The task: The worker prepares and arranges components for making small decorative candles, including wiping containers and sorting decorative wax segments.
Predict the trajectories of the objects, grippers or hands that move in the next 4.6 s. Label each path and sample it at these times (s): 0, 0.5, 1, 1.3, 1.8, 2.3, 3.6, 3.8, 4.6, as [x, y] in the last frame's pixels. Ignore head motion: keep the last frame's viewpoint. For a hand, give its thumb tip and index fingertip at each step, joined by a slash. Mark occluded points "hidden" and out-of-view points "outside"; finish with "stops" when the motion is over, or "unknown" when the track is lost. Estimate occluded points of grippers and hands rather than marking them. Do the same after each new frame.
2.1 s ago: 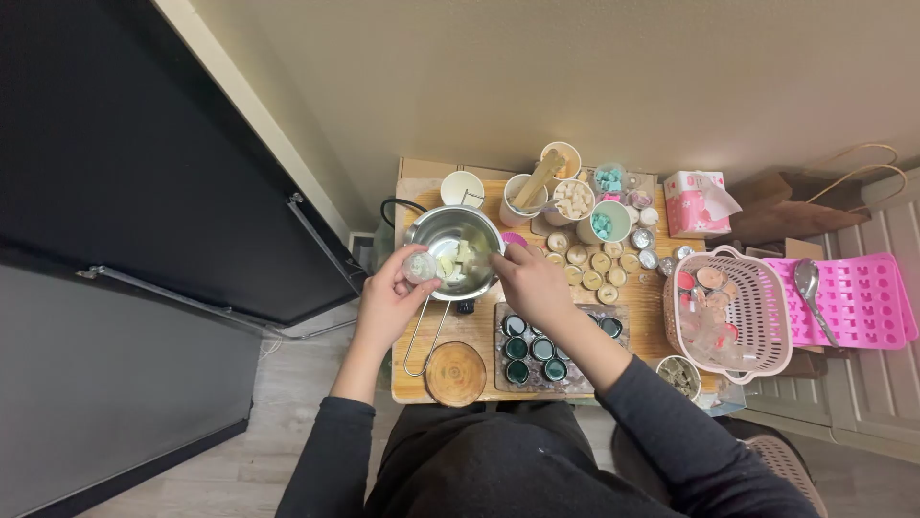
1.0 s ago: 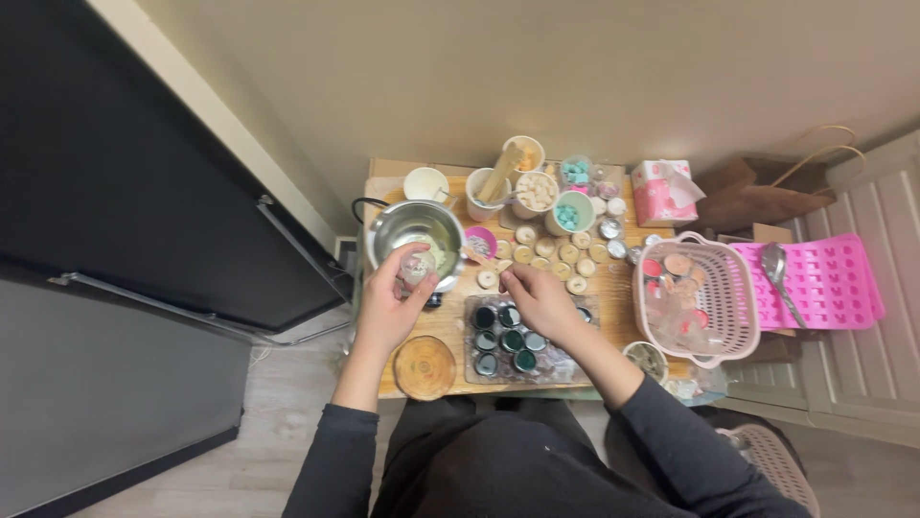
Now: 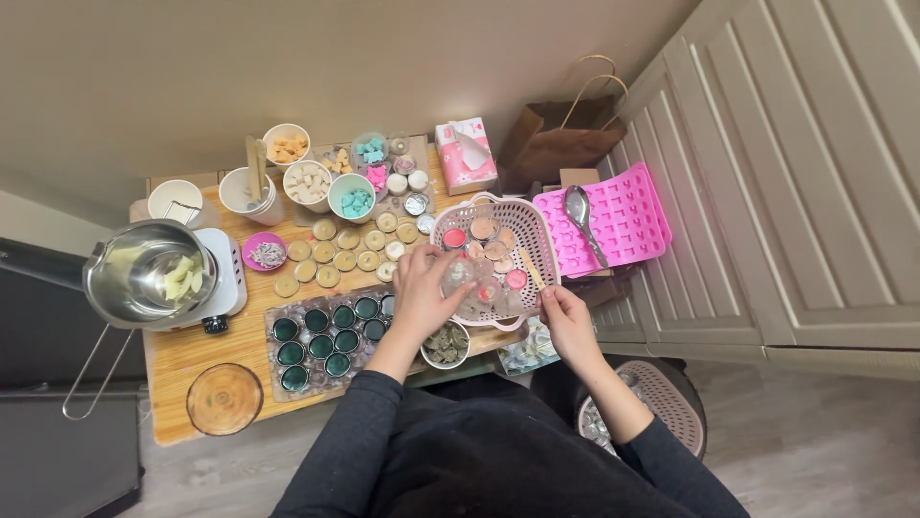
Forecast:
wooden stir stick: [533, 270] [526, 266] [519, 271] [516, 274] [490, 263] [384, 267] [313, 253] stops
white paper cup: [444, 344] [444, 344] [444, 344] [444, 344] [448, 343] [295, 323] [107, 267] [120, 266] [166, 257]
left hand: [472, 288]/[457, 254] [486, 315]/[481, 272] [482, 324]/[463, 269] [469, 377]/[435, 312] [462, 366]/[432, 316] [329, 339]/[269, 294] [126, 299]/[107, 237] [134, 303]/[124, 236] [144, 282]/[147, 248]
right hand: [546, 290]/[539, 308] [543, 287]/[538, 306] [534, 288]/[531, 305] [529, 291]/[525, 307] [511, 288]/[509, 305] [406, 285]/[405, 305] [326, 277]/[324, 296] stops

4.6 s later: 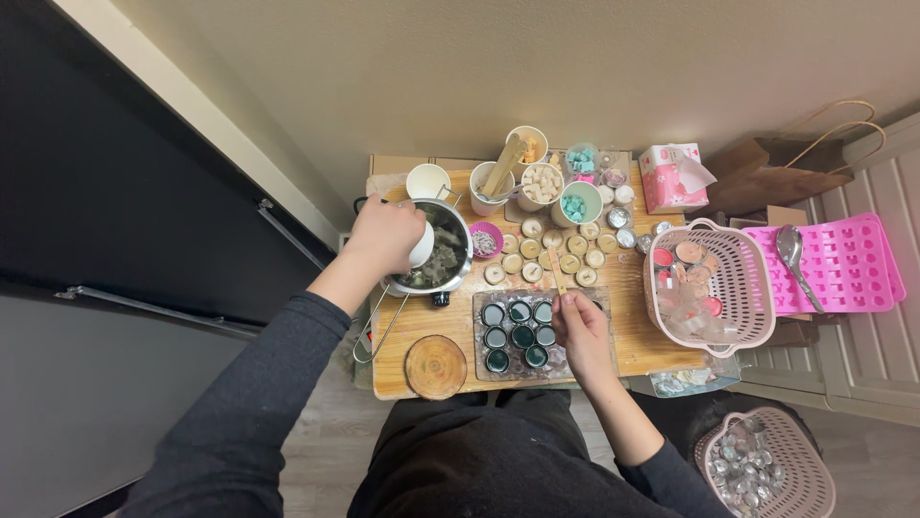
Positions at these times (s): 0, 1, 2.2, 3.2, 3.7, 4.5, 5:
wooden stir stick: [556, 270] [556, 272] [501, 256] [390, 225] [392, 233] [419, 240] [427, 250]
white paper cup: [418, 242] [425, 242] [385, 235] [396, 235] [400, 242] [404, 247] [406, 250]
left hand: [397, 260]/[407, 230] [395, 265]/[419, 212] [375, 265]/[384, 212] [406, 271]/[405, 207] [403, 276]/[407, 213] [383, 260]/[399, 213] [371, 253]/[404, 216]
right hand: [565, 297]/[556, 312] [566, 296]/[556, 311] [529, 274]/[523, 273] [426, 245]/[408, 223] [431, 255]/[407, 226] [450, 258]/[439, 243] [443, 257]/[434, 243]

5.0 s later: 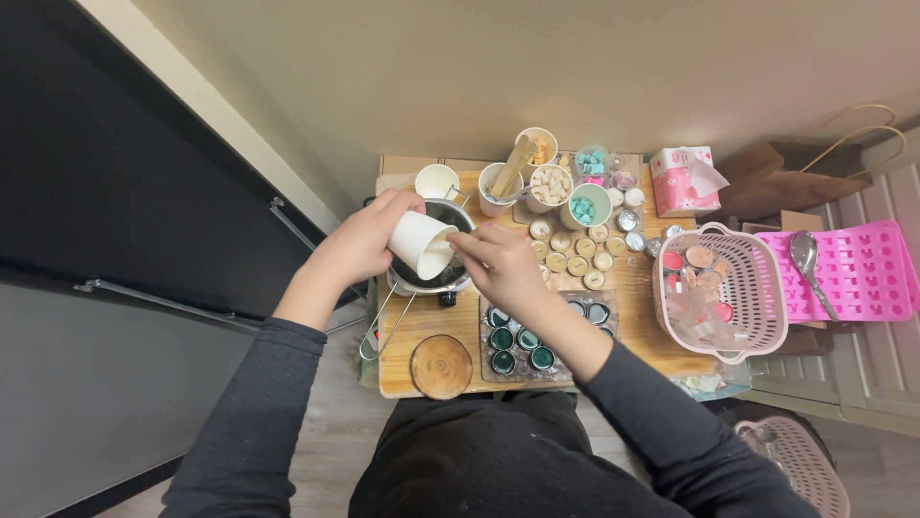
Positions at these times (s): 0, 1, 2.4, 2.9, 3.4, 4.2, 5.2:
wooden stir stick: [443, 243] [455, 248] [505, 236] [481, 249] [481, 218] [459, 245] [513, 223]
white paper cup: [423, 243] [417, 240] [425, 232] [435, 233] [437, 230] [435, 227] [415, 220]
left hand: [387, 247]/[420, 210] [377, 240]/[412, 210] [445, 249]/[422, 204] [451, 255]/[433, 212] [453, 252]/[433, 212] [454, 248]/[434, 208] [421, 243]/[398, 204]
right hand: [458, 251]/[449, 236] [475, 253]/[470, 246] [531, 269]/[528, 272] [501, 272]/[496, 269] [504, 251]/[505, 262] [495, 261]/[506, 293] [542, 249]/[543, 277]

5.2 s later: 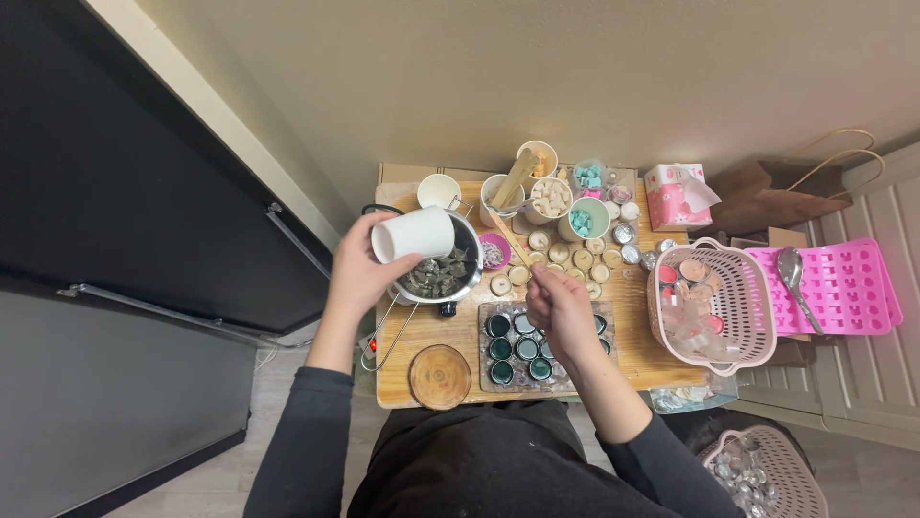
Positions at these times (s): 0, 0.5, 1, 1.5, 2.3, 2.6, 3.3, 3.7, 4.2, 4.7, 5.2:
wooden stir stick: [512, 242] [478, 259] [457, 255] [440, 270] [414, 264] [410, 268] [408, 285] [419, 276] [465, 258] [462, 270] [478, 278]
white paper cup: [414, 236] [426, 258] [424, 265] [423, 269] [401, 275] [406, 277] [401, 266] [408, 254] [371, 251] [355, 263] [368, 284]
left hand: [420, 259]/[397, 219] [425, 298]/[408, 238] [418, 287]/[414, 232] [411, 284]/[413, 231] [432, 284]/[408, 238] [430, 284]/[408, 237] [425, 280]/[397, 229] [415, 270]/[388, 227] [387, 273]/[349, 235] [384, 290]/[342, 256] [403, 300]/[366, 271]
right hand: [539, 268]/[540, 295] [517, 283]/[526, 312] [490, 277]/[498, 271] [456, 287]/[460, 281] [436, 289]/[449, 288] [427, 295]/[435, 290] [439, 301]/[442, 301] [461, 292]/[458, 303] [495, 271]/[492, 266] [488, 287]/[487, 275] [503, 293]/[502, 283]

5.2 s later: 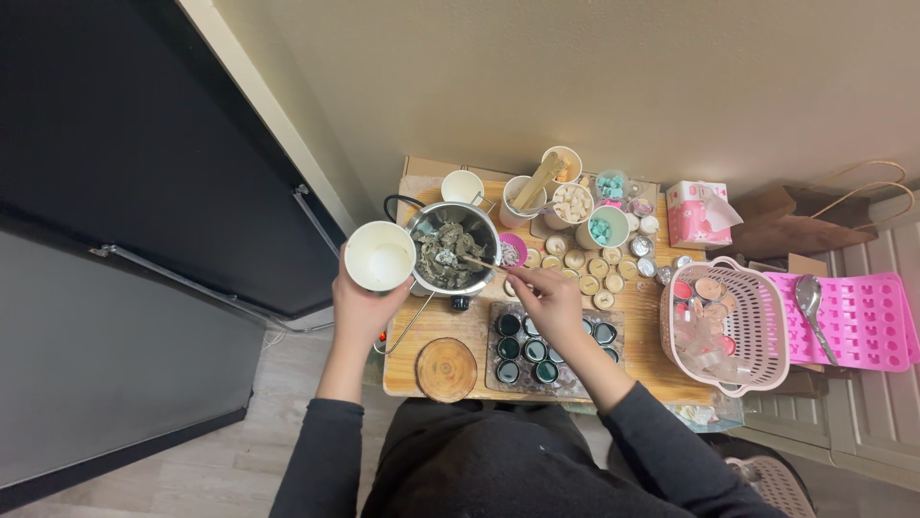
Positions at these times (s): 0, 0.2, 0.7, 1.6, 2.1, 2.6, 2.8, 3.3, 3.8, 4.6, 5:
wooden stir stick: [487, 265] [508, 269] [581, 271] [708, 392] [674, 392] [682, 389] stops
white paper cup: [379, 256] [403, 270] [530, 311] [653, 399] [671, 396] stops
left hand: [412, 277]/[377, 244] [431, 285]/[393, 244] [551, 347]/[515, 297] [634, 410]/[638, 374] [649, 432]/[625, 370] [511, 364]/[485, 352] [438, 350]/[399, 336] [419, 347]/[399, 314] [423, 344]/[412, 324] [433, 340]/[418, 331] [427, 341]/[415, 324]
right hand: [511, 280]/[511, 271] [538, 282]/[537, 274] [600, 299]/[593, 297] [743, 404]/[741, 402] [680, 396]/[697, 400] [657, 387]/[668, 394] [563, 368]/[561, 367] [461, 311]/[463, 316] [485, 304]/[463, 309] [488, 306]/[459, 313] [486, 306]/[464, 320]

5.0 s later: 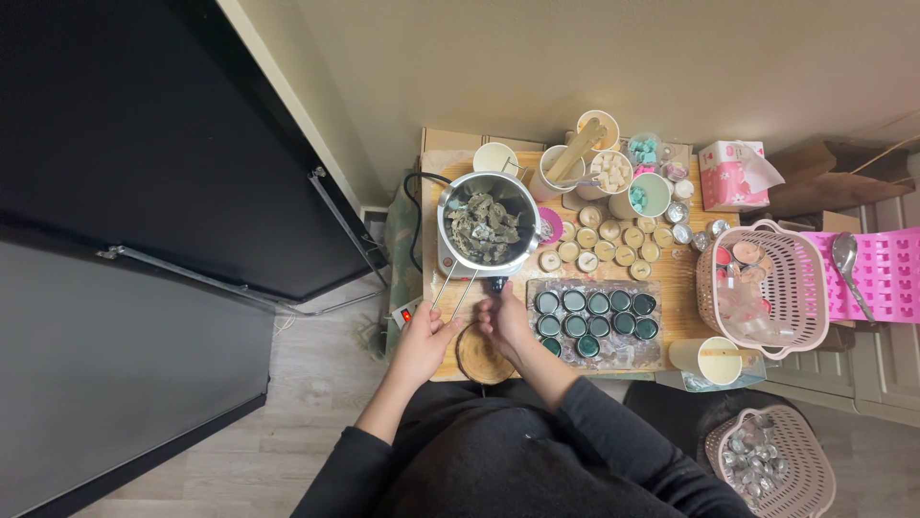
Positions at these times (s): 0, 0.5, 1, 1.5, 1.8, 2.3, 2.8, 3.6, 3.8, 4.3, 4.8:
cream tealight candle: [549, 260] [549, 260] [549, 260] [549, 260] [549, 260] [549, 260] [549, 260] [640, 280] [669, 286] [755, 305] [745, 322]
left hand: [460, 320]/[444, 303] [457, 320]/[443, 316] [454, 319]/[435, 318] [451, 319]/[432, 317] [450, 319]/[433, 316] [449, 317]/[420, 297] [564, 317]/[549, 289] [534, 269]/[513, 258] [547, 274]/[519, 262] [746, 325]/[741, 284] [755, 346]/[750, 301]
right hand: [512, 282]/[490, 297] [504, 284]/[493, 290] [506, 282]/[485, 287] [495, 284]/[488, 294] [492, 284]/[486, 293] [502, 291]/[493, 296] [611, 317]/[585, 320] [781, 314]/[761, 324] [792, 316]/[771, 326] [765, 306]/[727, 292] [745, 315]/[718, 314]

